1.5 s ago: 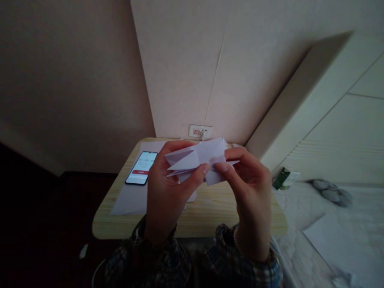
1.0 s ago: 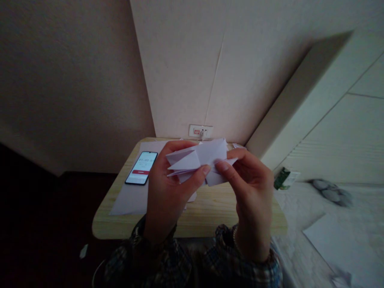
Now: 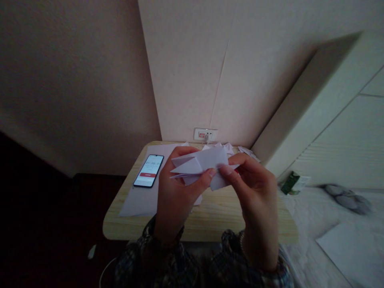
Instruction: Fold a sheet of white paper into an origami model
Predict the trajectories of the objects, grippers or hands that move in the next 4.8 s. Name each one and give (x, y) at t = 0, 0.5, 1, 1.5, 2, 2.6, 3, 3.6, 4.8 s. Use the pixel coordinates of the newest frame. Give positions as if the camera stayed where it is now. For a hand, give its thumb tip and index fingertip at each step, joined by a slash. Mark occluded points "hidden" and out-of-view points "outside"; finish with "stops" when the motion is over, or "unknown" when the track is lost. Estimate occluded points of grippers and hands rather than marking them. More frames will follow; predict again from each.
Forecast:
white folded origami paper: (204, 166) (206, 166) (206, 166) (207, 163) (208, 163) (208, 164) (208, 166) (193, 158) (200, 158)
left hand: (219, 169)/(201, 154) (218, 171)/(202, 152) (213, 169)/(203, 149) (211, 165)/(201, 148) (212, 166)/(203, 151) (212, 169)/(202, 153) (214, 169)/(203, 154) (197, 156)/(181, 147) (206, 159)/(200, 159)
right hand: (217, 165)/(222, 171) (225, 164)/(230, 176) (225, 163)/(230, 175) (213, 166)/(218, 169) (215, 166)/(220, 171) (218, 165)/(220, 172) (226, 160)/(225, 178) (215, 170)/(217, 167) (219, 167)/(217, 171)

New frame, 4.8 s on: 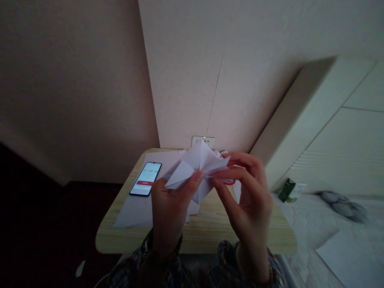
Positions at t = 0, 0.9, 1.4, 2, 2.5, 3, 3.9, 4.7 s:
white folded origami paper: (197, 168) (198, 169) (200, 172) (204, 175) (195, 166) (195, 165) (195, 165) (205, 171)
left hand: (203, 168)/(197, 169) (201, 171)/(188, 162) (204, 172)/(194, 164) (214, 176)/(208, 162) (205, 168)/(196, 163) (205, 166)/(196, 163) (205, 168)/(195, 159) (212, 177)/(199, 161)
right hand: (215, 176)/(213, 180) (220, 184)/(206, 183) (222, 187)/(210, 188) (225, 187)/(213, 187) (213, 169)/(213, 175) (207, 174)/(213, 177) (204, 175)/(208, 186) (212, 171)/(213, 176)

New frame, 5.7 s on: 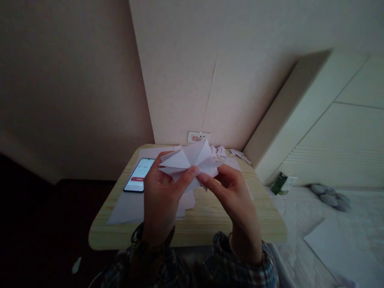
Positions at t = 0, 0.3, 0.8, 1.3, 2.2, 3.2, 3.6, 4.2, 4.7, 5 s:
white folded origami paper: (191, 163) (190, 163) (197, 173) (198, 183) (181, 163) (189, 164) (192, 163) (192, 163) (193, 166) (195, 166)
left hand: (198, 162)/(183, 154) (197, 162)/(182, 153) (201, 175)/(188, 152) (206, 187)/(202, 162) (186, 154)/(174, 151) (195, 160)/(184, 155) (197, 162)/(184, 154) (198, 163)/(184, 153) (199, 165)/(185, 157) (199, 165)/(186, 157)
right hand: (194, 174)/(200, 183) (197, 171)/(202, 178) (210, 166)/(206, 165) (209, 170)/(198, 164) (188, 190)/(188, 165) (208, 169)/(206, 172) (211, 167)/(211, 172) (208, 167)/(209, 171) (210, 168)/(209, 172) (210, 170)/(211, 177)

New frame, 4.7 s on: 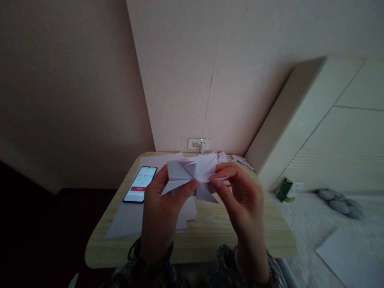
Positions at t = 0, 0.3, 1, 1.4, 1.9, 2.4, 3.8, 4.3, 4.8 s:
left hand: (199, 176)/(185, 167) (200, 175)/(186, 167) (204, 180)/(190, 169) (202, 177)/(186, 168) (197, 174)/(180, 166) (203, 179)/(183, 169) (201, 178)/(184, 174) (204, 181)/(186, 167) (201, 187)/(189, 169)
right hand: (211, 178)/(211, 183) (212, 180)/(213, 189) (214, 179)/(215, 187) (212, 180)/(214, 188) (210, 178)/(215, 187) (212, 179)/(217, 187) (202, 182)/(209, 185) (209, 177)/(216, 189) (209, 180)/(216, 193)

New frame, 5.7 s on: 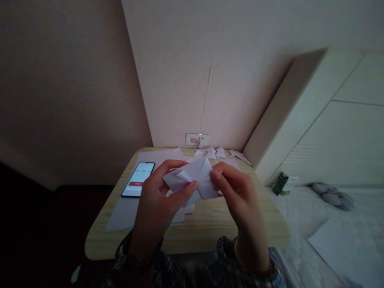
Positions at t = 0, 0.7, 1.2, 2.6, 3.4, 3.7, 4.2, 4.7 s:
white folded origami paper: (192, 178) (188, 169) (190, 170) (186, 169) (191, 174) (193, 176) stops
left hand: (200, 181)/(189, 168) (195, 166)/(180, 157) (196, 170)/(182, 155) (190, 168)/(175, 160) (197, 174)/(182, 163) (200, 177)/(185, 161) (198, 178)/(185, 166) (202, 177)/(187, 160)
right hand: (209, 171)/(209, 188) (203, 175)/(204, 178) (206, 174)/(198, 175) (202, 180)/(194, 181) (209, 180)/(196, 183) (211, 181)/(199, 184) stops

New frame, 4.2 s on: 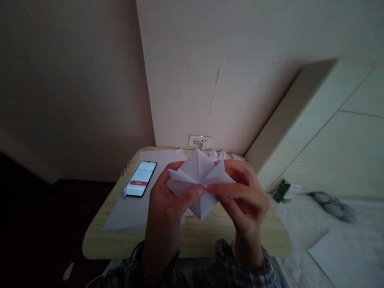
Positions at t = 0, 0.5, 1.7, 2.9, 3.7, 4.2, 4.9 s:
white folded origami paper: (199, 182) (201, 181) (197, 181) (201, 184) (195, 175) stops
right hand: (219, 189)/(206, 193) (220, 188)/(208, 191) (217, 192)/(206, 193) (237, 207)/(208, 204) (208, 186)/(222, 163) (209, 181)/(218, 190) (204, 184)/(207, 184)

